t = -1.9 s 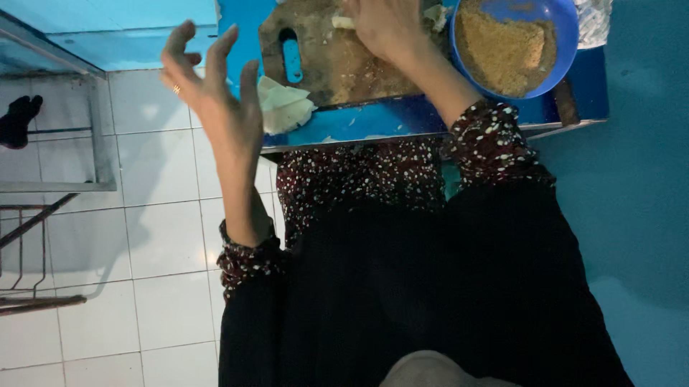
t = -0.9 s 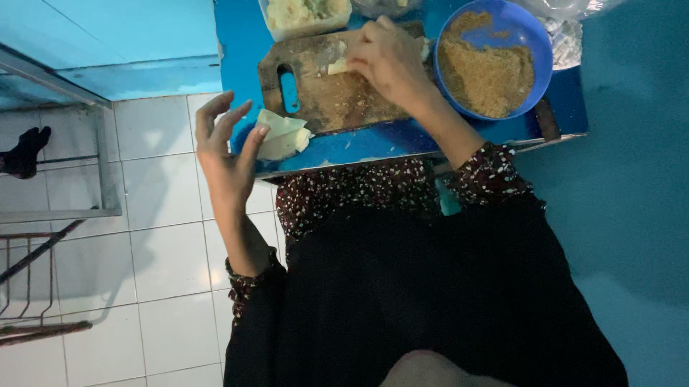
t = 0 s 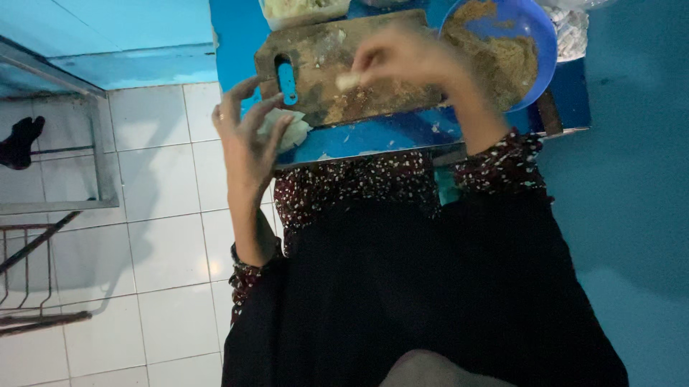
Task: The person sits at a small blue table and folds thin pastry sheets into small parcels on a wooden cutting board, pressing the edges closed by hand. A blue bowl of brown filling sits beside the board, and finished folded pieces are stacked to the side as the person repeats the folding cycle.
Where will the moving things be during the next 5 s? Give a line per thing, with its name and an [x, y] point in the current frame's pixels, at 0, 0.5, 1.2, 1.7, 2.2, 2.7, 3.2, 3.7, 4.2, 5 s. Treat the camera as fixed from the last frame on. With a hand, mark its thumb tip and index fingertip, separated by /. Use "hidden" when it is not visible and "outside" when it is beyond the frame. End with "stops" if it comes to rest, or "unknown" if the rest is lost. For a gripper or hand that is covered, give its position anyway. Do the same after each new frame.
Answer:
stack of pale yellow pastry sheets: [286, 130] [286, 130] [401, 59] [383, 44] [306, 92] [289, 105] [278, 115] [290, 117] [297, 116] [314, 106]
yellow pastry sheet with ragged edge: hidden hidden [278, 133] [261, 131] [234, 130] stops
thin translucent pastry sheet: hidden hidden hidden hidden hidden [368, 63] [335, 73] [344, 73] [331, 71] [330, 69]
left hand: [289, 120]/[275, 97] [270, 145]/[254, 119] [250, 137]/[232, 113] [269, 133]/[243, 113] [300, 103]/[306, 94] [277, 115]/[281, 106] [269, 122]/[272, 116] [283, 125]/[281, 116] [288, 124]/[287, 115] [298, 122]/[318, 116]

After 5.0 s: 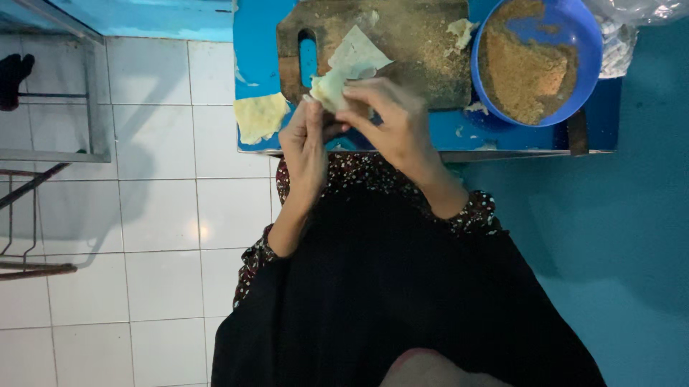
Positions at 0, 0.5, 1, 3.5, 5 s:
stack of pale yellow pastry sheets: [333, 91] [338, 92] [308, 107] [263, 117] [263, 117]
thin translucent pastry sheet: hidden hidden [384, 85] [363, 58] [358, 60]
left hand: [313, 106]/[335, 101] [352, 109]/[341, 93] [298, 107]/[279, 86] [396, 107]/[368, 60] [323, 88]/[318, 79]
right hand: [346, 110]/[352, 89] [368, 105]/[372, 96] [400, 84]/[400, 62] [408, 34]/[386, 17] [484, 54]/[488, 19]

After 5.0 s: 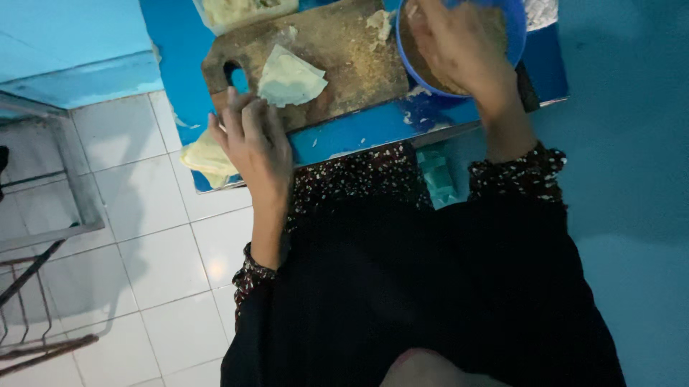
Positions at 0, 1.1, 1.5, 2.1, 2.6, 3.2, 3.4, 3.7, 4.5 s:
thin translucent pastry sheet: [291, 77] [291, 77] [291, 77] [287, 69] [289, 72] [288, 71] [291, 68] [292, 62] [289, 62]
left hand: [271, 109]/[263, 102] [283, 99]/[264, 93] [284, 97]/[267, 92] [296, 97]/[290, 87] [291, 106]/[288, 92] [284, 108]/[282, 92] [283, 104]/[283, 95] [279, 83]/[278, 77] [277, 85]/[279, 78]
right hand: [419, 36]/[411, 2] [330, 72]/[337, 41] [322, 74]/[330, 43] [313, 85]/[317, 55] [319, 83]/[319, 64] [315, 82]/[316, 70] [308, 91]/[305, 81] [313, 91]/[309, 80] [311, 79]/[312, 73]

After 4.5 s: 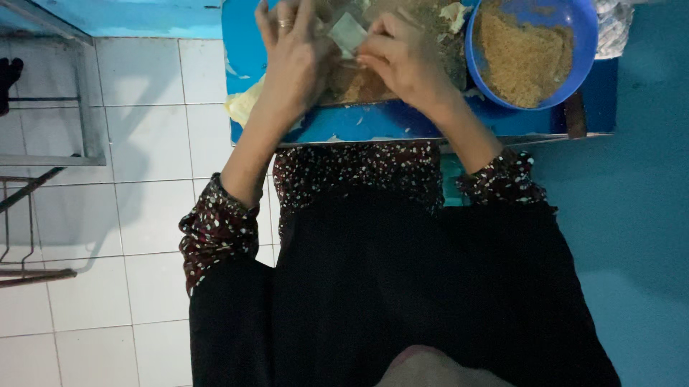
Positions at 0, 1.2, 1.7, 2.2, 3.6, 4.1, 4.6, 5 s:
left hand: [326, 57]/[329, 51] [322, 40]/[329, 25] [324, 26]/[325, 7] [328, 61]/[328, 49] [336, 71]/[329, 61] [333, 55]/[315, 50] [332, 57]/[317, 50] [318, 52]/[310, 44]
right hand: [362, 59]/[365, 52] [364, 44]/[355, 35] [365, 35]/[361, 31] [357, 24]/[356, 16] [368, 32]/[377, 24] unknown

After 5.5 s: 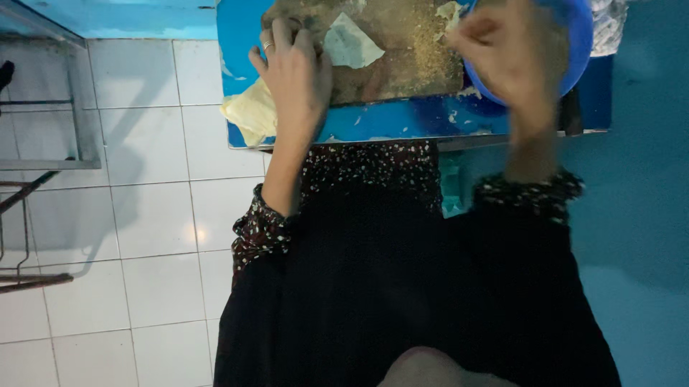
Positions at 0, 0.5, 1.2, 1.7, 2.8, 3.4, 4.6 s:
left hand: [322, 54]/[310, 45] [331, 48]/[322, 39] [318, 49]/[319, 41] [318, 51]/[319, 43] [339, 45]/[337, 27] [342, 49]/[340, 27] [336, 64]/[334, 54]
right hand: [443, 36]/[455, 15] [377, 35]/[381, 8] [494, 57]/[498, 36] [426, 56]/[428, 39] [379, 58]/[378, 27] [379, 42]/[374, 23] [374, 52]/[364, 46]

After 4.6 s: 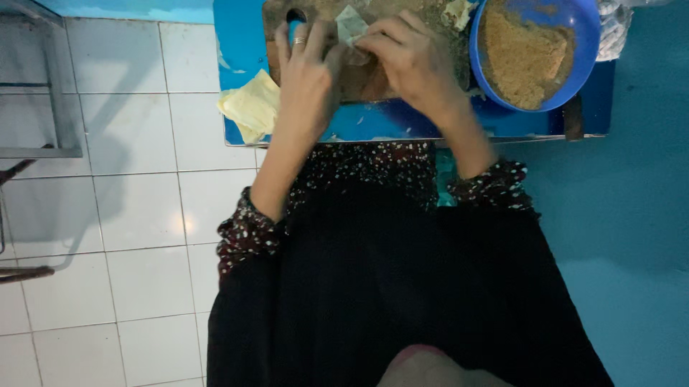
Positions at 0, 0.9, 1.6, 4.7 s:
stack of pale yellow pastry sheets: [250, 105] [250, 105] [250, 105] [275, 90]
left hand: [337, 58]/[336, 48] [331, 29]/outside [331, 50]/[332, 40] [254, 87]/[242, 80]
right hand: [376, 47]/[367, 41] [357, 31]/[359, 25] [368, 48]/[369, 45] unknown

